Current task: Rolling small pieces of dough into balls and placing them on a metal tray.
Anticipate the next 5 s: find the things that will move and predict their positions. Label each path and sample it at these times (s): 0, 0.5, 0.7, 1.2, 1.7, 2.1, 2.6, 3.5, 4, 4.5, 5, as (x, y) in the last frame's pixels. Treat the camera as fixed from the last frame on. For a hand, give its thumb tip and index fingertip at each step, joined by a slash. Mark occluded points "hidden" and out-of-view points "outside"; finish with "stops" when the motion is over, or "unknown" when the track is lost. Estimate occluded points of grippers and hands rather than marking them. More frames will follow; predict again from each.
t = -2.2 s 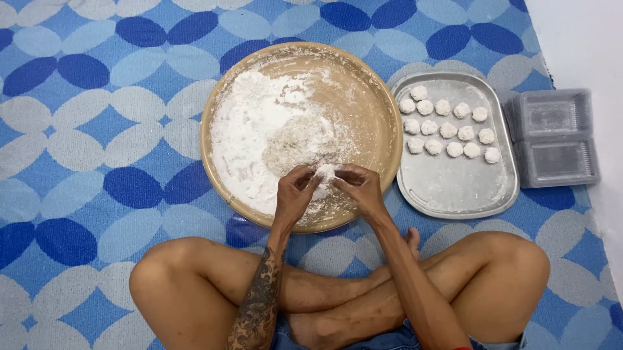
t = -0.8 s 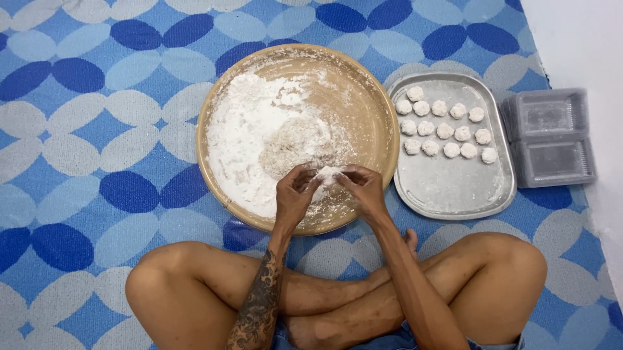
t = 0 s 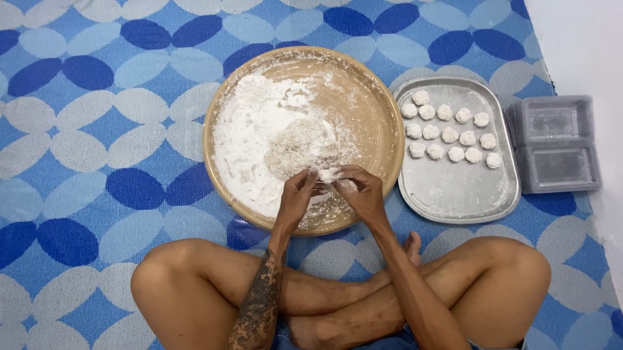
small floured dough ball: (327, 176) (331, 177) (328, 174) (331, 177) (384, 132) (440, 95) stops
large beige dough lump: (300, 148) (300, 148) (300, 148) (300, 148) (300, 148) (300, 148) (300, 148) (300, 148) (306, 155) (309, 157) (301, 158)
left hand: (320, 174)/(323, 175) (325, 180)/(323, 174) (323, 177)/(323, 170) (329, 183)/(325, 173) (384, 139)/(373, 127) (429, 101)/(430, 86) (423, 112)/(429, 80) (269, 168)/(262, 136) (294, 158)/(276, 132) (297, 151)/(277, 138) (287, 152)/(265, 121)
right hand: (331, 184)/(335, 175) (341, 178)/(344, 171) (330, 184)/(337, 170) (334, 183)/(338, 172) (390, 137)/(393, 129) (446, 100)/(450, 92) (438, 102)/(440, 95) (346, 155)/(342, 144) (300, 136)/(289, 121) (303, 146)/(301, 130) (285, 146)/(274, 133)

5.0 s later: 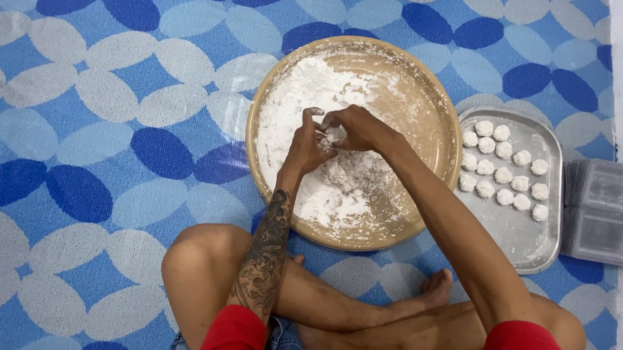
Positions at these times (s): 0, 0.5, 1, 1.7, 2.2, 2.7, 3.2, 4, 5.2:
small floured dough ball: hidden (333, 136) (343, 123) (377, 120) (382, 123) (365, 148) (365, 154) (373, 155) (364, 194)
left hand: (336, 154)/(322, 114) (341, 160)/(321, 128) (338, 160)/(330, 140) (333, 163)/(329, 145) (335, 163)/(328, 146) (341, 158)/(329, 124) (343, 159)/(353, 133) (358, 160)/(362, 149) (336, 152)/(335, 115)
right hand: (335, 146)/(326, 128) (336, 149)/(330, 133) (349, 135)/(344, 122) (377, 134)/(373, 120) (375, 133)/(377, 120) (357, 157)/(364, 144) (367, 161)/(361, 153) (373, 160)/(376, 151) (356, 209)/(360, 190)

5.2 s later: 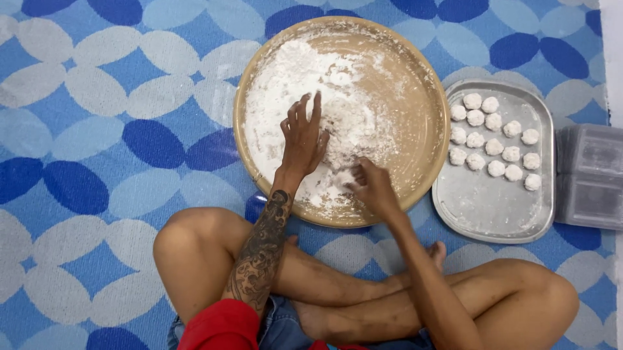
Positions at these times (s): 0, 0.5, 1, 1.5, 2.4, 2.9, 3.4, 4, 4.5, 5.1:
small floured dough ball: (354, 173) (343, 183) (339, 185) (321, 185) (321, 187) (319, 190) (322, 189) (323, 189) (322, 183) (329, 187)
left hand: (323, 132)/(319, 94) (306, 142)/(292, 107) (309, 166)/(311, 132) (299, 170)/(294, 140) (299, 165)/(297, 141) (300, 166)/(297, 142) (301, 165)/(298, 143) stops
right hand: (347, 188)/(350, 169) (338, 191)/(337, 186) (333, 191)/(335, 185) (315, 191)/(318, 184) (319, 192)/(321, 185) (320, 195)/(318, 193) (316, 199)/(323, 185) (321, 193)/(321, 182) (324, 193)/(323, 186) (327, 196)/(328, 188)

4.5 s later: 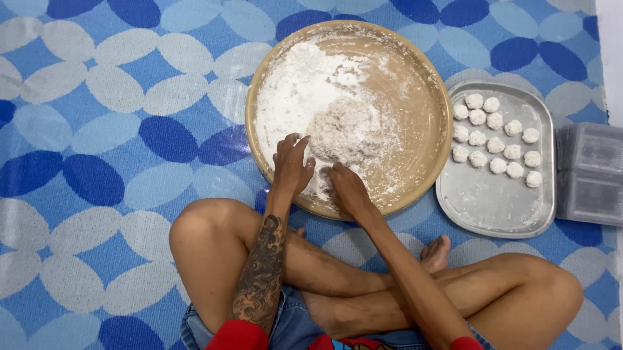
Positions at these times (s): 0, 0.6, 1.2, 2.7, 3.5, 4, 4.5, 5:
small floured dough ball: (327, 179) (334, 183) (367, 166) stops
left hand: (310, 162)/(307, 141) (312, 162)/(309, 142) (362, 173)/(359, 164) (363, 170)/(362, 160) (364, 166)/(362, 159) (366, 169)/(363, 160) (367, 169)/(367, 158) (364, 165)/(364, 158)
right hand: (330, 189)/(328, 181) (333, 191)/(334, 184) (363, 178)/(377, 160) (371, 167)/(376, 165) (373, 166)/(370, 165) (374, 169)/(374, 167) (373, 169)/(374, 159) (373, 172)/(378, 159)

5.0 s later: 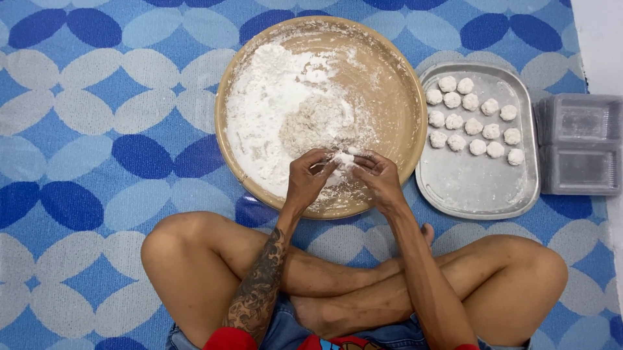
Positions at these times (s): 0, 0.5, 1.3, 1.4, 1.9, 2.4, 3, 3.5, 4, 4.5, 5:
right hand: (348, 168)/(353, 154) (346, 165)/(351, 159) (347, 165)/(355, 156) (342, 167)/(352, 157) (348, 162)/(360, 152) (352, 156)/(358, 147) (348, 161)/(354, 154) (350, 159)/(354, 152) (343, 167)/(349, 154) (344, 163)/(351, 153) (348, 161)/(356, 149)

